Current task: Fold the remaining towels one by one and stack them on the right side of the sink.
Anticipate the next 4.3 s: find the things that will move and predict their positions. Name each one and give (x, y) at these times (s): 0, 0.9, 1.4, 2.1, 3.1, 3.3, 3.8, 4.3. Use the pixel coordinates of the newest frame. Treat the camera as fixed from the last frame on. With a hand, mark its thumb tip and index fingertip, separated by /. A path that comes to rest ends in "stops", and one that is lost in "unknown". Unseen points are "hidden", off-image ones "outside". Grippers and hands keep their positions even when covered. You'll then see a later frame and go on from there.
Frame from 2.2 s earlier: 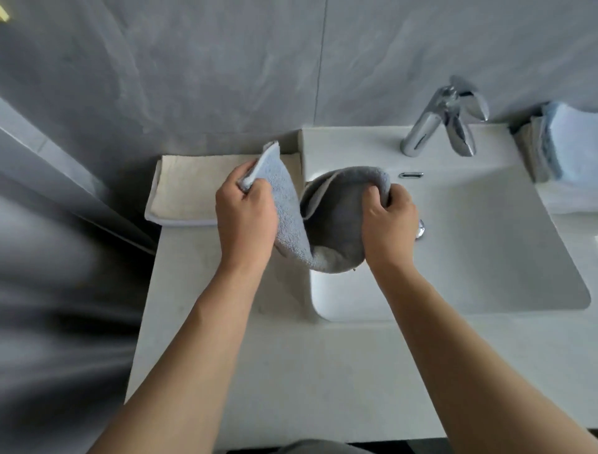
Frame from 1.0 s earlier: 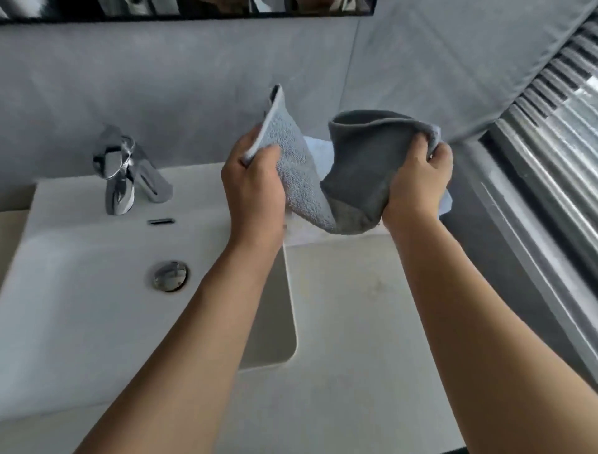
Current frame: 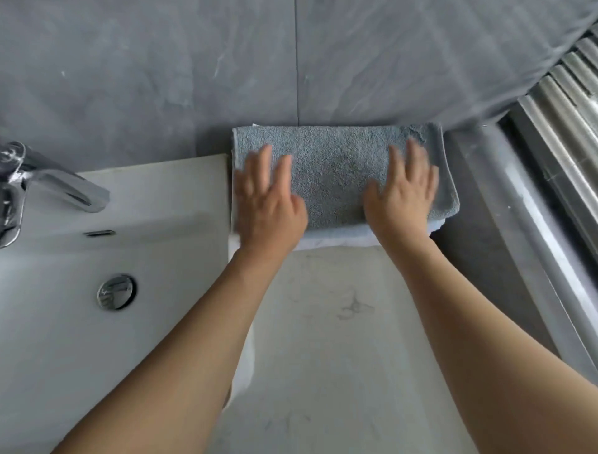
left hand: (288, 196)/(283, 159) (261, 195)/(243, 171) (72, 309)/(79, 279) outside outside outside outside outside
right hand: (376, 184)/(395, 147) (342, 197)/(356, 167) (136, 306)/(140, 268) outside outside outside outside outside

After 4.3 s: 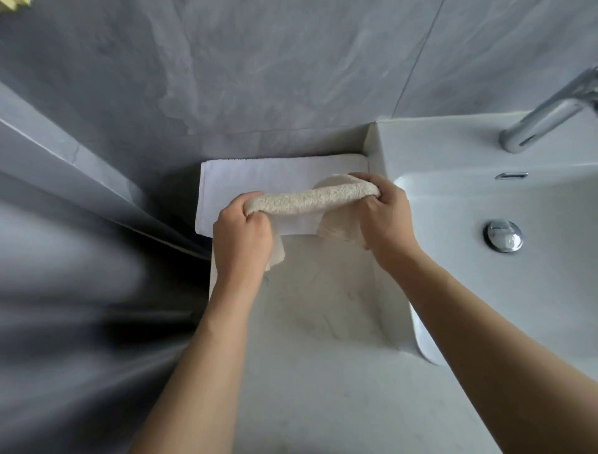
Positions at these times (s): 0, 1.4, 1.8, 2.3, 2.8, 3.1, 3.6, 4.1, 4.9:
cream towel: (313, 200) outside outside outside outside outside outside outside outside
left hand: (248, 216)/(264, 189) outside outside outside outside outside outside outside outside
right hand: (363, 199)/(343, 176) outside outside outside outside outside outside outside outside

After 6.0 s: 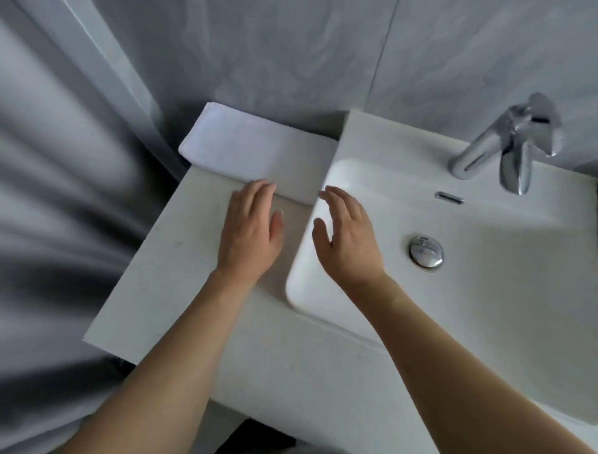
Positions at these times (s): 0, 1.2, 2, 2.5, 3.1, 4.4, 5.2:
white terry towel: (260, 150) (261, 146) (266, 106) (346, 162) outside outside outside
left hand: (274, 211)/(269, 189) (237, 136)/(232, 144) (213, 111)/(222, 111) (281, 171)/(295, 154) (537, 298)/(572, 260) outside outside
right hand: (321, 219)/(322, 196) (278, 175)/(291, 163) (308, 109)/(302, 102) (388, 184)/(379, 159) outside outside outside

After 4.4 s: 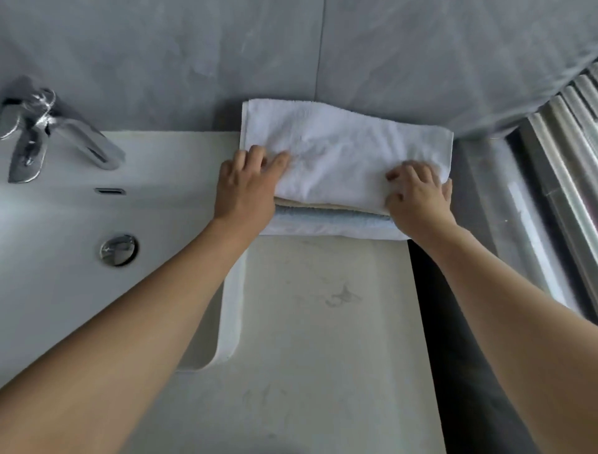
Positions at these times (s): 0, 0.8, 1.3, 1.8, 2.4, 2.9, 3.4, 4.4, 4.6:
left hand: (249, 193)/(277, 155) (245, 152)/(247, 132) (308, 155)/(308, 123) (290, 157)/(285, 121) (74, 251)/(83, 220) outside outside outside outside
right hand: (397, 195)/(390, 179) (368, 159)/(383, 143) (346, 163)/(358, 136) (356, 157)/(380, 132) (123, 257)/(140, 224) outside outside outside outside

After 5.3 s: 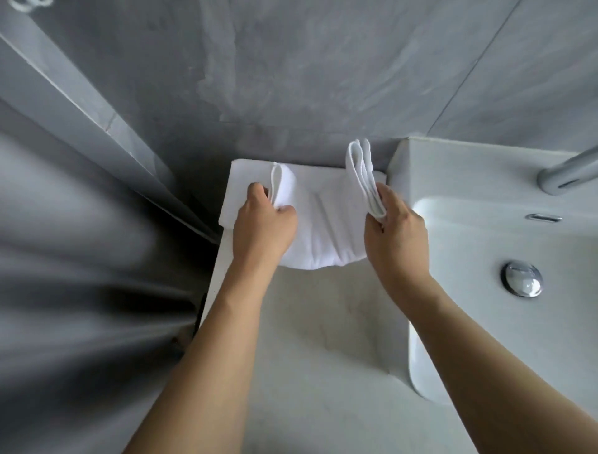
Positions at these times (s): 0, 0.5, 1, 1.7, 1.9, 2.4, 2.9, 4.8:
white folded towel: (325, 225) (552, 354) outside outside outside outside outside outside
white folded towel: (252, 180) (252, 180) (252, 180) (252, 180) (252, 180) (252, 180) (252, 180) (303, 201)
left hand: (277, 208)/(271, 203) (495, 323)/(506, 348) outside outside outside outside outside (238, 187)/(228, 187)
right hand: (382, 221)/(372, 191) outside outside outside outside outside outside (342, 198)/(359, 208)

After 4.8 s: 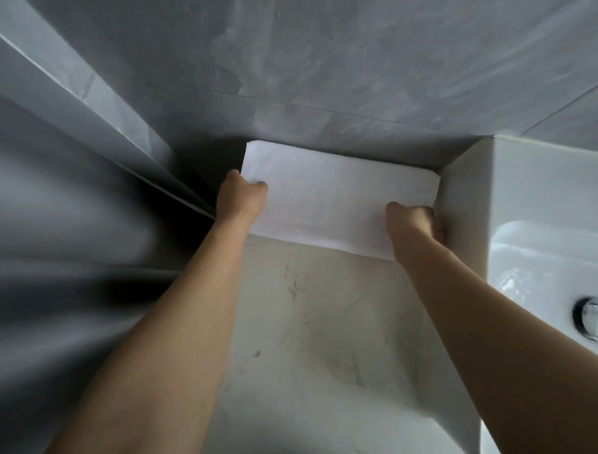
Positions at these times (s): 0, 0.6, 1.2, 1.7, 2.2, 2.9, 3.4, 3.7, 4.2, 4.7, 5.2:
white folded towel: (335, 199) (338, 208) (542, 421) outside outside outside outside outside outside outside outside
left hand: (260, 182)/(245, 180) (281, 175)/(270, 169) (542, 380)/(510, 365) outside outside outside outside outside outside outside outside
right hand: (389, 205)/(403, 213) (395, 213)/(407, 211) outside outside outside outside outside outside outside outside outside

